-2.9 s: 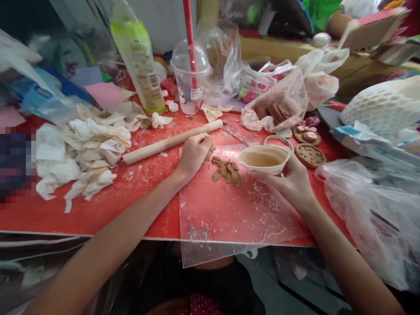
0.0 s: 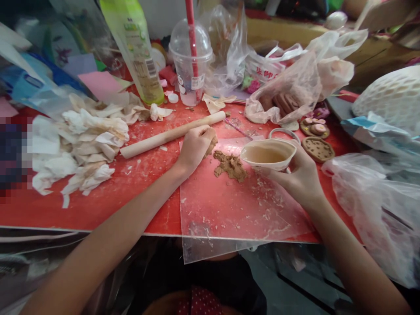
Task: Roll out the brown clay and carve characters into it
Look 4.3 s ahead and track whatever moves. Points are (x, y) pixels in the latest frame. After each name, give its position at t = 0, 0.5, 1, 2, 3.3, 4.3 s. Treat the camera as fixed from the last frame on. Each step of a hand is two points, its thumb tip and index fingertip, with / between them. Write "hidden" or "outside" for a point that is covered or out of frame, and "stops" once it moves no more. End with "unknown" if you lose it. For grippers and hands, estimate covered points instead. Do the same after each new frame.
white paper cup: (268, 157) (278, 149) (232, 71) (174, 103) stops
gray clay sculpting tool: hidden hidden (301, 179) (293, 167) (301, 126) (261, 139)
left hand: (213, 132)/(214, 143) (247, 146)/(244, 129) (236, 71)/(223, 41) (177, 110)/(166, 80) (218, 129)/(217, 139) (215, 133)/(217, 140)
right hand: (256, 169)/(264, 145) (263, 159)/(271, 135) (258, 90)/(239, 79) (270, 165)/(294, 171) (288, 122)/(284, 145) (259, 136)/(268, 144)

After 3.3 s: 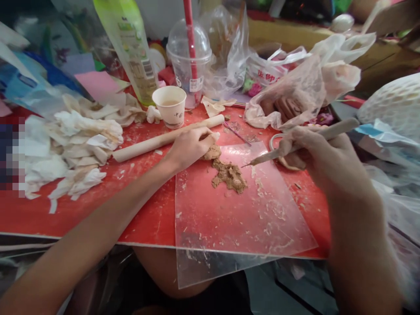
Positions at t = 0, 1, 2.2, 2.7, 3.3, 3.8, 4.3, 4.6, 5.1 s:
gray clay sculpting tool: (300, 144) (257, 151) (255, 152) (250, 156) (249, 160) (263, 162) (251, 161) stops
left hand: (215, 134)/(214, 144) (213, 138)/(215, 144) (212, 139)/(215, 145) (212, 140)/(215, 145) (213, 140)/(215, 145) (212, 138)/(215, 145) (218, 154)/(218, 143) (216, 151)/(216, 145) (216, 150)/(218, 145)
right hand: (288, 131)/(283, 154) (258, 142)/(267, 151) (259, 144)/(269, 152) (256, 146)/(265, 154) (251, 152)/(259, 160) (276, 153)/(273, 161) (254, 152)/(249, 153) (253, 158)/(250, 162) (253, 155)/(255, 161)

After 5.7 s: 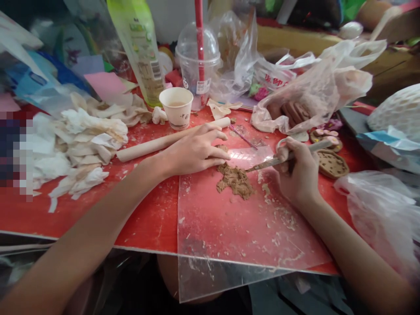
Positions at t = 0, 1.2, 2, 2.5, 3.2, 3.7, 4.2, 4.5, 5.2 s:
gray clay sculpting tool: (287, 157) (280, 171) (276, 170) (284, 177) (275, 169) (276, 155) (280, 153) (264, 156) (262, 156)
left hand: (223, 162)/(228, 161) (232, 166)/(226, 169) (225, 163)/(224, 171) (225, 162)/(226, 168) (224, 162)/(225, 170) (225, 162)/(226, 171) (227, 162)/(226, 168) stops
right hand: (283, 138)/(285, 160) (262, 163)/(260, 183) (269, 156)/(272, 181) (268, 167)/(280, 190) (265, 179)/(265, 176) (270, 157)/(265, 161) (270, 144)/(280, 155) (255, 154)/(260, 164) (256, 154)/(258, 160)

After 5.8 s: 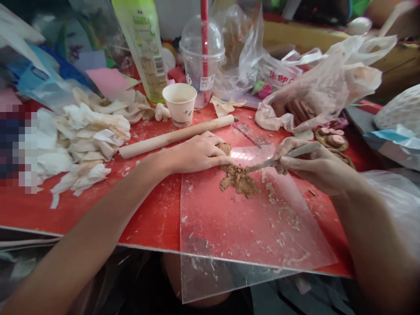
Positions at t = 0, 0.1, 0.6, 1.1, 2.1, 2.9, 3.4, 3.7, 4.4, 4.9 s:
gray clay sculpting tool: (281, 158) (280, 157) (282, 152) (286, 152) (280, 152) (287, 151) (283, 153) (288, 151) (288, 153) (294, 151)
right hand: (279, 160)/(279, 162) (280, 158)/(279, 161) (269, 149)/(276, 156) (276, 147)/(284, 153) (272, 150)/(278, 156) (277, 149)/(285, 154) (279, 147)/(285, 152) (282, 147)/(288, 152) (281, 149)/(288, 155) (291, 148)/(292, 152)

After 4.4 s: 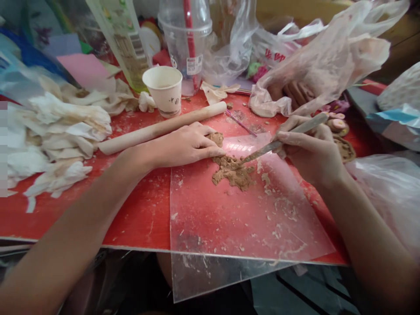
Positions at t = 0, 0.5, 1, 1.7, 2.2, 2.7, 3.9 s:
gray clay sculpting tool: (283, 140) (289, 137) (297, 142) (271, 151) (302, 144) (276, 145) (276, 141)
left hand: (221, 150)/(226, 157) (220, 149)/(225, 157) (220, 149)/(225, 156) (213, 146)/(224, 155) (199, 147)/(217, 156) (194, 154)/(219, 163) (194, 151)/(217, 164)
right hand: (276, 136)/(283, 142) (286, 134)/(288, 139) (295, 139)/(296, 144) (257, 151)/(258, 153) (294, 147)/(295, 156) (281, 140)/(284, 144) (281, 134)/(286, 144)

